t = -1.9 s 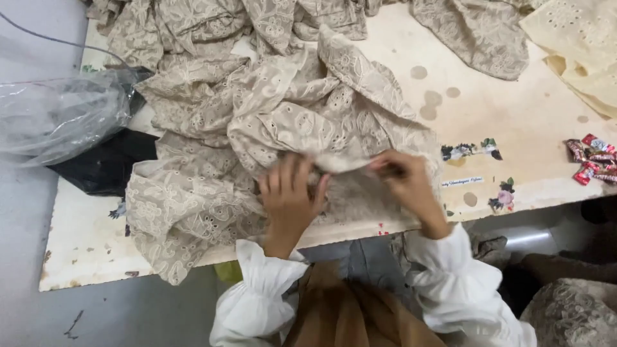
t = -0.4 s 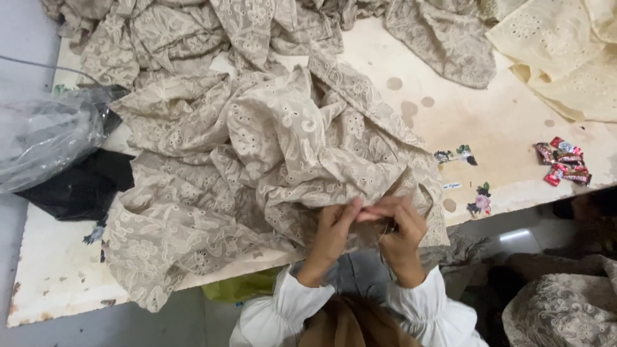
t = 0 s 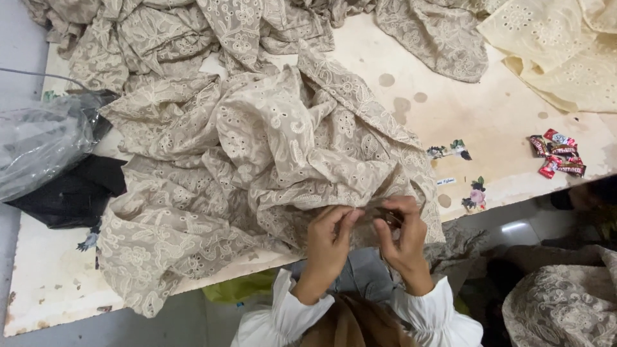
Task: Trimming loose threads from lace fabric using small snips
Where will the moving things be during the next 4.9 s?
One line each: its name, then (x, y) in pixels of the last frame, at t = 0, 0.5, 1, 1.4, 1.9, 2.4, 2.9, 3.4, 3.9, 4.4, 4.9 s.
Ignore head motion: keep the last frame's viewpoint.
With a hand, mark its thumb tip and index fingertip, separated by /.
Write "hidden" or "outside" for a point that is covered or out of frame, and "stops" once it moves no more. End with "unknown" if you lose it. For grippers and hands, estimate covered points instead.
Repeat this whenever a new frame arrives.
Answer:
beige embroidered lace garment: (270, 172) (270, 179) (268, 178) (264, 179) (259, 181) (262, 184) (259, 185) (259, 184) (278, 161) (295, 160) (312, 137)
small dark thread snips: (391, 220) (368, 216) (376, 223) (397, 172) (431, 178) (440, 167) (447, 165) (432, 173) (366, 137) (299, 208) (409, 183)
left hand: (359, 214)/(364, 216) (353, 224)/(357, 236) (358, 249)/(357, 245) (302, 162)/(306, 164) (267, 131)/(274, 132) (347, 190)/(346, 186) (356, 216)/(355, 214) (358, 265)/(356, 283) (296, 254)/(287, 240) (240, 212)/(215, 227) (258, 169)/(242, 141)
right hand: (376, 224)/(385, 205) (357, 215)/(366, 211) (360, 215)/(372, 212) (376, 161)/(379, 148) (401, 174)/(399, 174) (422, 152)/(419, 169) (423, 151)/(420, 170) (407, 161)/(408, 175) (361, 147)/(360, 130) (300, 207)/(283, 194) (398, 170)/(385, 162)

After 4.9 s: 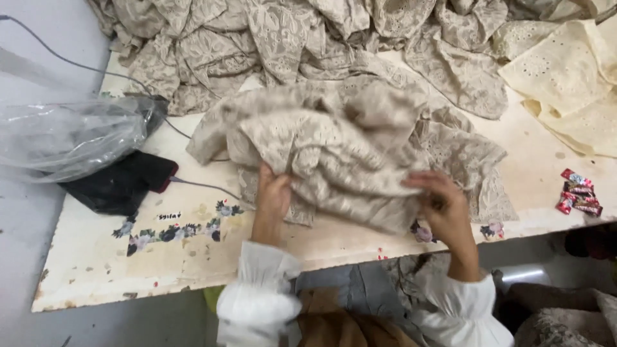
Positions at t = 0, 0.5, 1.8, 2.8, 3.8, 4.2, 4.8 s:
beige embroidered lace garment: (347, 154) (344, 163) (350, 164) (345, 164) (346, 162) (349, 163) (350, 170)
small dark thread snips: (436, 201) (398, 176) (411, 206) (375, 232) (363, 225) (393, 211) (374, 222)
left hand: (292, 180)/(280, 153) (289, 207)/(271, 175) (353, 196)/(346, 198) (344, 224)/(347, 232) (352, 233)/(347, 243) (357, 286)/(354, 261) (298, 187)/(302, 170)
right hand: (426, 190)/(415, 180) (368, 170)/(364, 170) (382, 190)/(383, 198) (379, 240)/(361, 229) (365, 222)/(360, 225) (372, 209)/(374, 199) (361, 226)/(357, 211)

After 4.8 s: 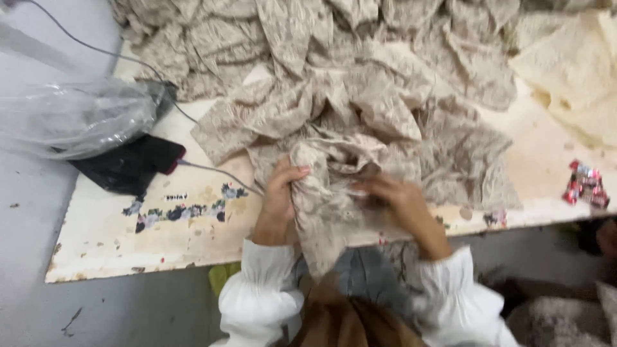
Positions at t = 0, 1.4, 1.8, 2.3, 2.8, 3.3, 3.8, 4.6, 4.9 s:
beige embroidered lace garment: (352, 149) (359, 161) (355, 173) (361, 179) (366, 176) (363, 174) (356, 170) (349, 160) (349, 151)
small dark thread snips: (374, 200) (408, 219) (415, 226) (401, 233) (404, 235) (404, 235) (406, 227) (394, 209) (394, 200)
left hand: (300, 165)/(305, 149) (331, 208)/(333, 203) (336, 216)/(332, 210) (310, 192)/(314, 200) (310, 196)/(311, 202) (305, 190)/(307, 197) (272, 169)/(279, 177) (274, 162)/(281, 170) (262, 149)/(270, 157)
right hand: (360, 204)/(358, 189) (379, 214)/(383, 195) (386, 209)/(383, 199) (374, 230)/(381, 205) (378, 231)/(379, 214) (378, 230)/(379, 211) (379, 221)/(385, 197) (375, 207)/(381, 184) (376, 204)/(375, 189)

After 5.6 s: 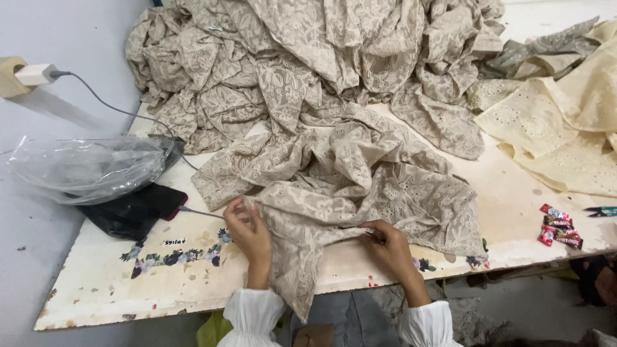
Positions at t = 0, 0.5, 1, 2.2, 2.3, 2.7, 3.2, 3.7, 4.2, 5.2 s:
beige embroidered lace garment: (335, 193) (335, 196) (327, 194) (320, 205) (319, 201) (323, 204) (314, 211) (309, 208) (314, 204) (297, 219)
small dark thread snips: (377, 236) (376, 235) (392, 223) (394, 226) (388, 222) (415, 208) (436, 193) (395, 232) (422, 199) (451, 166)
left hand: (254, 205)/(247, 203) (335, 250)/(325, 217) (266, 212)/(273, 199) (358, 249)/(344, 226) (366, 242)/(350, 226) (323, 209)/(329, 202) (247, 220)/(262, 203) (229, 229)/(197, 186) (277, 213)/(265, 187) (85, 219)/(100, 215)
right hand: (359, 238)/(357, 225) (362, 237)/(360, 224) (377, 221)/(378, 205) (375, 223)/(373, 211) (371, 224)/(369, 210) (384, 197)/(391, 189) (424, 184)/(423, 177) (362, 235)/(362, 230) (398, 203)/(401, 200) (436, 176)/(432, 175)

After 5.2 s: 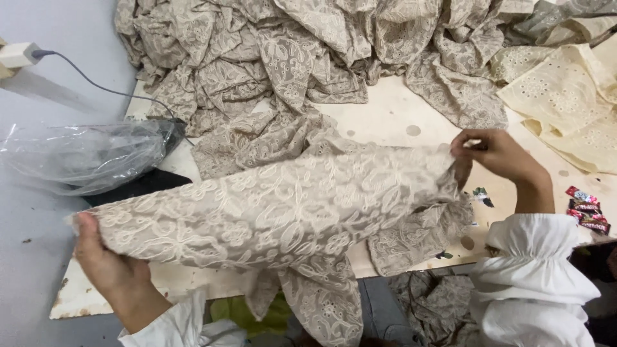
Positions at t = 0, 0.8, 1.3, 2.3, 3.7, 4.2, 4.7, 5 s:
beige embroidered lace garment: (308, 207) (304, 197) (315, 194) (323, 196) (311, 198) (323, 197) (324, 198) (319, 201)
small dark thread snips: (476, 145) (517, 155) (429, 221) (477, 195) (455, 219) (457, 232) (455, 243) (463, 287)
left hand: (82, 214)/(98, 207) (102, 197)/(100, 190) (231, 197)/(227, 182) (328, 190)/(316, 167) (305, 218)/(304, 210) (420, 215)/(416, 215) (403, 208)/(421, 192) (413, 194)/(423, 194)
right hand: (458, 156)/(454, 155) (492, 147)/(495, 145) (422, 194)/(420, 199) (449, 195)/(450, 198) (436, 207)/(430, 214) (432, 213)/(432, 214) (419, 224)/(419, 211) (437, 264)/(430, 260)

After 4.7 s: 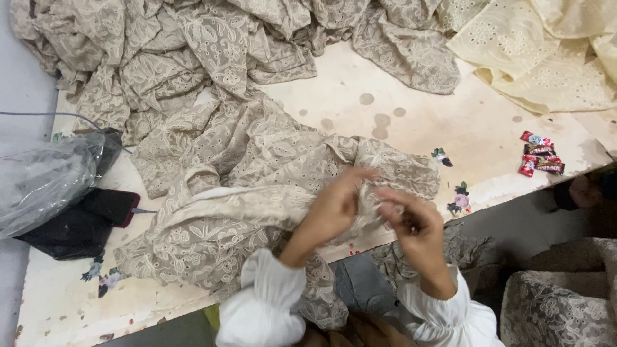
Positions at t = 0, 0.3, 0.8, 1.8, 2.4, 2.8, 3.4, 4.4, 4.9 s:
beige embroidered lace garment: (270, 198) (269, 199) (279, 200) (269, 199) (261, 197) (254, 198) (261, 196) stops
small dark thread snips: (409, 223) (419, 269) (494, 182) (476, 192) (461, 189) (405, 196) (441, 203) (462, 200) (452, 152)
left hand: (356, 192)/(372, 172) (370, 171)/(381, 168) (288, 193)/(271, 168) (295, 187)/(295, 188) (300, 180)/(306, 181) (324, 196)/(317, 194) (340, 170)/(353, 161) (283, 143)/(292, 133) (270, 171)/(271, 169)
right hand: (371, 208)/(369, 195) (393, 248)/(383, 247) (468, 161)/(469, 154) (473, 161)/(463, 172) (445, 177)/(446, 160) (377, 183)/(374, 184) (399, 200)/(411, 196) (433, 190)/(425, 192) (441, 135)/(439, 159)

